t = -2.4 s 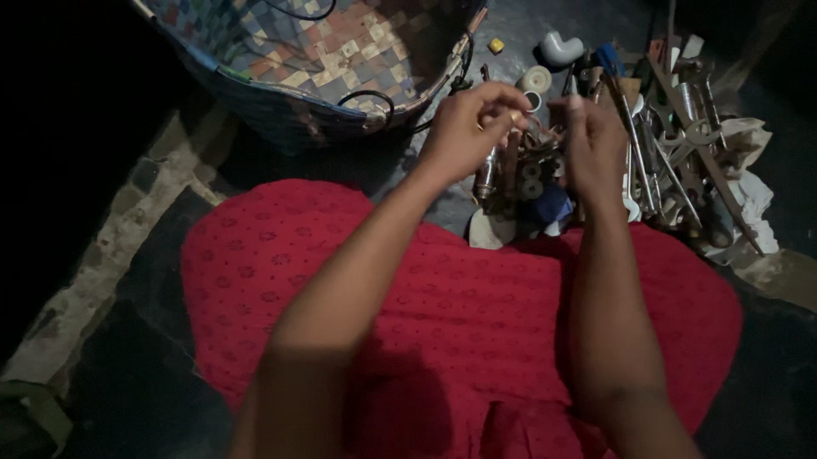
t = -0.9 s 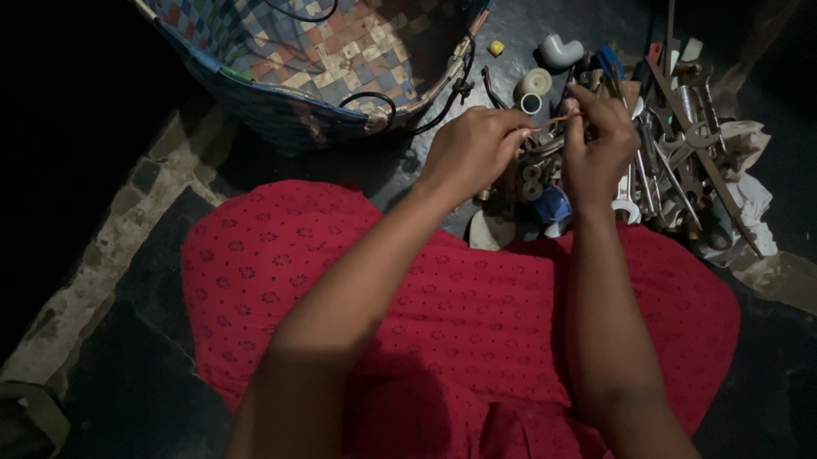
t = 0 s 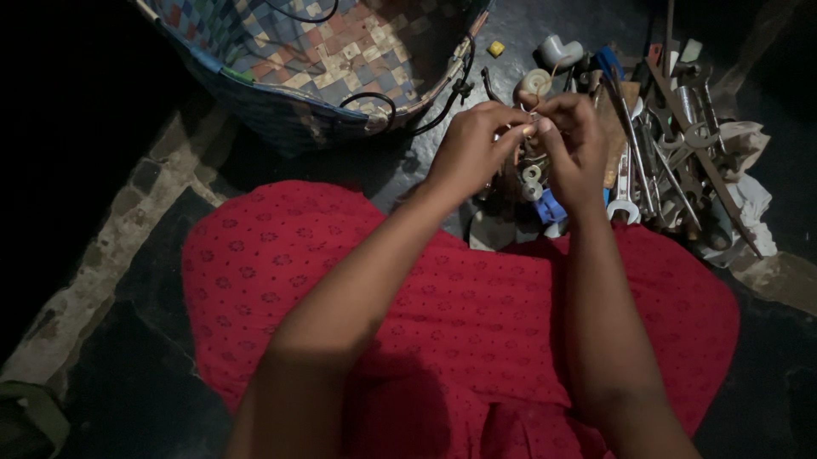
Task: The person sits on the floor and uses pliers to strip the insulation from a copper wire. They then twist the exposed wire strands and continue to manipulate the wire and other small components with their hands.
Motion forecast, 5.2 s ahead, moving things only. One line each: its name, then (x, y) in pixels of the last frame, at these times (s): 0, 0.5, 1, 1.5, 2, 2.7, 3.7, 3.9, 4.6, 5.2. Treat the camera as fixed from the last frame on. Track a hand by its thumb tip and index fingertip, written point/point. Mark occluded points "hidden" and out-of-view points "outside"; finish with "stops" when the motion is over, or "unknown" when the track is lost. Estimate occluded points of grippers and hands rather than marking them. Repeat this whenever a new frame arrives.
left hand: (527, 129)/(529, 118) (522, 127)/(527, 109) (513, 135)/(526, 117) (512, 138)/(522, 125) (523, 136)/(532, 123) (510, 139)/(525, 124) (515, 139)/(528, 123) (515, 139)/(531, 124) (517, 145)/(536, 124) (512, 137)/(527, 118)
right hand: (542, 122)/(547, 112) (540, 116)/(548, 111) (538, 121)/(542, 111) (540, 116)/(543, 111) (553, 109)/(560, 89) (542, 119)/(540, 111) (545, 120)/(548, 110) (554, 115)/(550, 111) (551, 114)/(558, 104) (547, 112)/(553, 101)

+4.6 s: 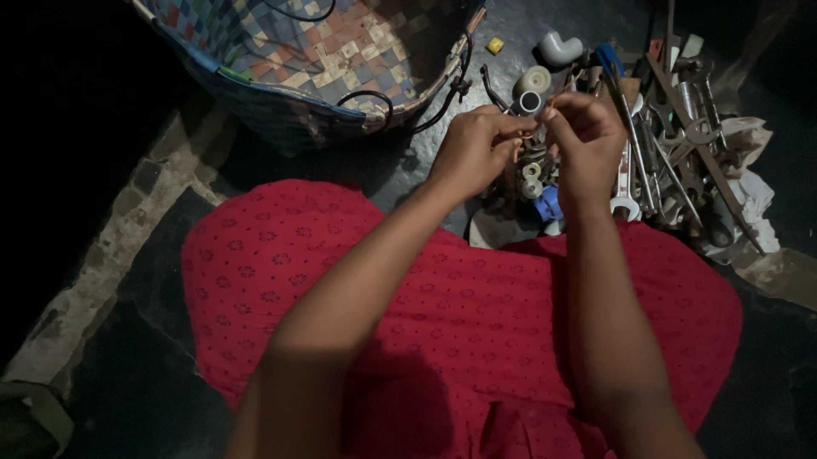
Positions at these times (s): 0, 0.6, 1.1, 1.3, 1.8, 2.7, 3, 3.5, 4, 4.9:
thin orange copper wire: (537, 122) (529, 117) (535, 119) (535, 120) (534, 124) (529, 127) (517, 129) (516, 132) stops
right hand: (548, 111)/(555, 101) (544, 110)/(550, 98) (545, 107)/(577, 88) (545, 111)/(569, 91) (548, 110)/(548, 103) (556, 111)/(547, 114) (547, 111)/(539, 111) (541, 113)/(542, 108) (542, 110)/(550, 101) (543, 106)/(550, 105)

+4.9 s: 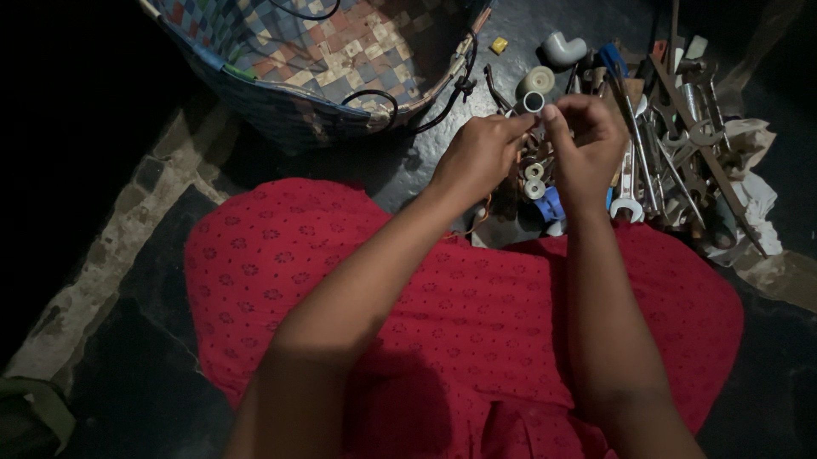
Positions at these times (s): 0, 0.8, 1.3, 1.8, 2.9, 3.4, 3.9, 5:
thin orange copper wire: (521, 138) (521, 151) (519, 154) (514, 148) (522, 163) (517, 159) (512, 161) (509, 118)
left hand: (521, 136)/(534, 115) (528, 137)/(546, 114) (522, 134)/(541, 114) (513, 127)/(528, 108) (527, 143)/(546, 130) (541, 128)/(542, 119) (536, 126)/(547, 131) (507, 96)/(522, 98)
right hand: (548, 107)/(554, 106) (566, 113)/(571, 104) (561, 124)/(567, 122) (562, 119)/(557, 110) (574, 114)/(603, 88) (569, 112)/(596, 84) (568, 117)/(596, 84) (554, 109)/(521, 117)

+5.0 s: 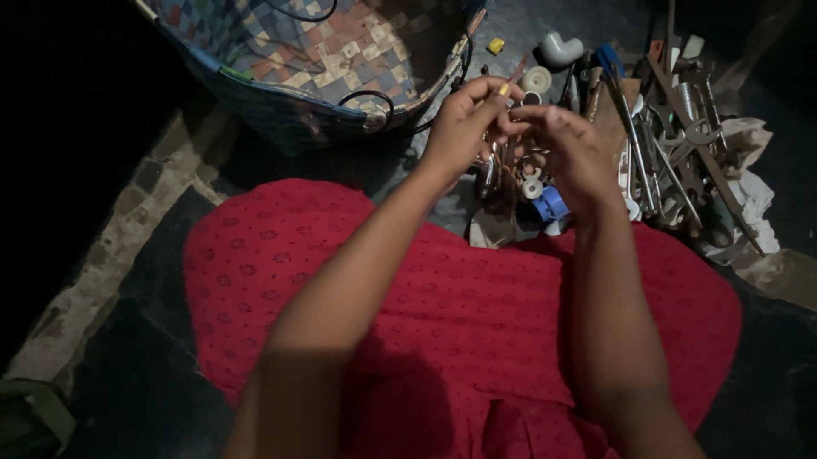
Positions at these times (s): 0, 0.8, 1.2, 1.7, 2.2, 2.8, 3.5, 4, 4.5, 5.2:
thin orange copper wire: (506, 117) (523, 113) (533, 121) (553, 113) (553, 111) (551, 113) (545, 113) (545, 123) stops
left hand: (503, 95)/(518, 97) (503, 94)/(519, 88) (512, 127)/(515, 115) (509, 146)/(517, 135) (522, 153)/(522, 142) (514, 150)/(528, 138) (518, 159)/(525, 137) (519, 169)/(515, 146) (524, 161)/(523, 159) (522, 157)/(527, 149)
right hand: (549, 108)/(517, 116) (521, 138)/(518, 130) (541, 118)/(542, 112) (553, 107)/(553, 108) (550, 108)/(550, 109) (552, 108)/(546, 103) (548, 111)/(539, 109) (552, 107)/(544, 105) stops

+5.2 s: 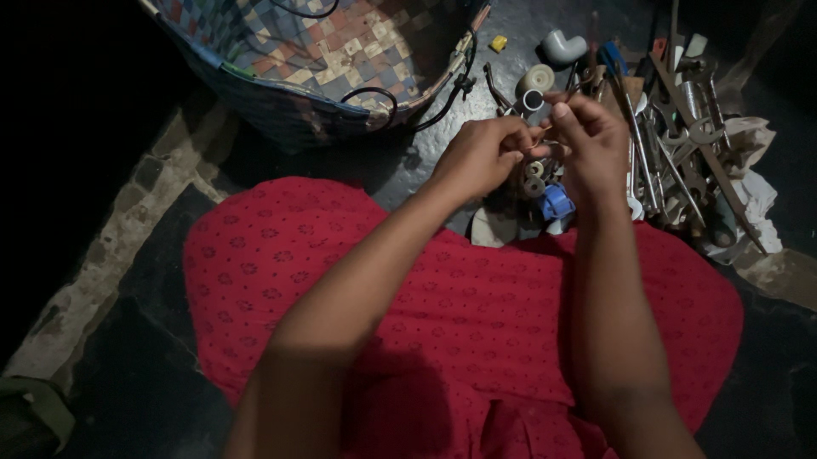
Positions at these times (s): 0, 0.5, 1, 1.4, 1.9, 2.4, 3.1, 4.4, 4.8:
left hand: (523, 156)/(528, 147) (523, 148)/(527, 133) (526, 141)/(529, 129) (517, 148)/(528, 133) (527, 158)/(527, 136) (530, 155)/(535, 125) (535, 143)/(544, 128) (519, 125)/(496, 126) (517, 122)/(518, 118)
right hand: (556, 105)/(547, 97) (570, 98)/(557, 90) (575, 95)/(564, 86) (577, 97)/(565, 87) (576, 95)/(565, 86) (577, 95)/(564, 86) (589, 91)/(579, 82) (584, 95)/(572, 85) (582, 92)/(571, 84)

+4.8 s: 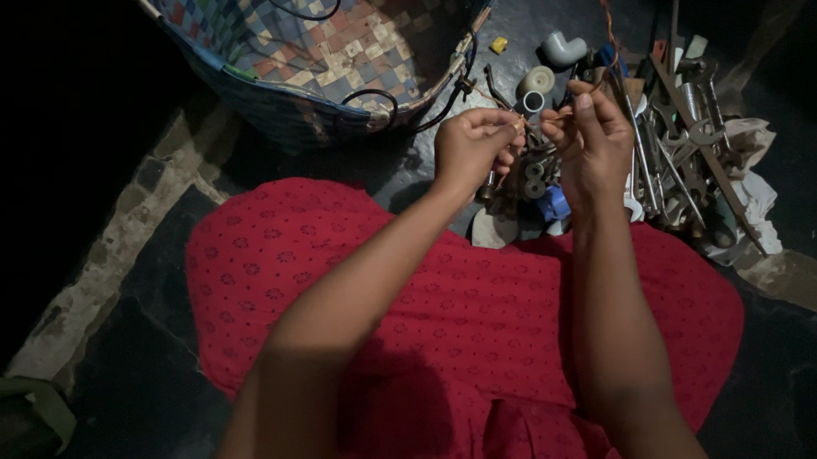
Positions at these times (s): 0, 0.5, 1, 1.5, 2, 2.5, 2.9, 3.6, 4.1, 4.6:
left hand: (518, 124)/(519, 120) (520, 124)/(517, 138) (516, 136)/(511, 162) (520, 149)/(499, 178) (517, 145)/(512, 166) (514, 151)/(513, 164) (517, 134)/(515, 160) (519, 133)/(528, 142) (509, 135)/(513, 152) (502, 131)/(495, 138)
right hand: (582, 94)/(572, 86) (585, 95)/(576, 85) (570, 98)/(563, 86) (573, 100)/(564, 89) (578, 98)/(568, 90) (596, 93)/(585, 88) (608, 92)/(597, 90) (599, 93)/(589, 90) (589, 96)/(577, 93) (577, 98)/(564, 96)

